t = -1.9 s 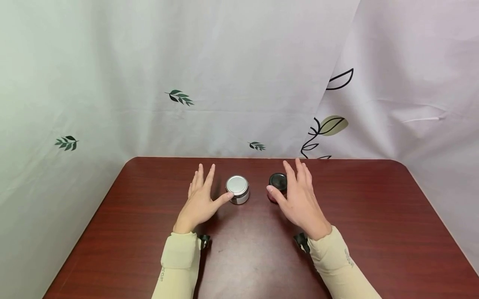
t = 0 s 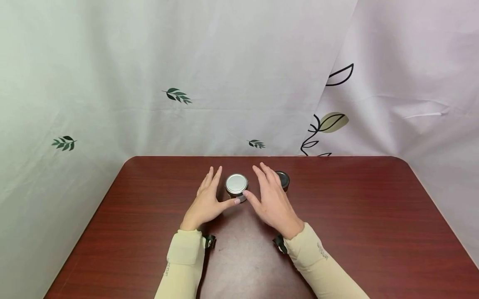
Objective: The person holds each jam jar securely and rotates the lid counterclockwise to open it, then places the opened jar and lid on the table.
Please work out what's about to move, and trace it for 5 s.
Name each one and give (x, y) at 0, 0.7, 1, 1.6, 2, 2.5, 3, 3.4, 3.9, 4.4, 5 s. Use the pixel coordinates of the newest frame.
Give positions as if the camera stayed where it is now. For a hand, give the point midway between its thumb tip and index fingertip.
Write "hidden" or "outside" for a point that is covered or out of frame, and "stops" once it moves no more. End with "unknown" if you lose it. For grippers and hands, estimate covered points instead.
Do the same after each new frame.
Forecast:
right hand: (246, 180) (238, 183) (235, 183) (231, 185) stops

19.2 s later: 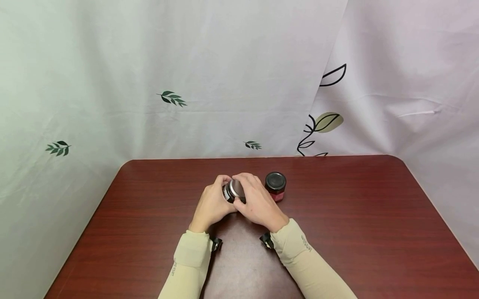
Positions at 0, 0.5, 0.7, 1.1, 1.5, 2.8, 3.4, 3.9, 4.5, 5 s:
glass jar of dark jam with white label: (232, 192) (232, 192) (232, 192) (231, 192) (231, 191) (228, 190) (226, 189) (224, 188) (222, 187) (219, 186)
left hand: (231, 193) (231, 194) (231, 194) (230, 194) (230, 194) (228, 193) (225, 191) (223, 188) (220, 187) (217, 187)

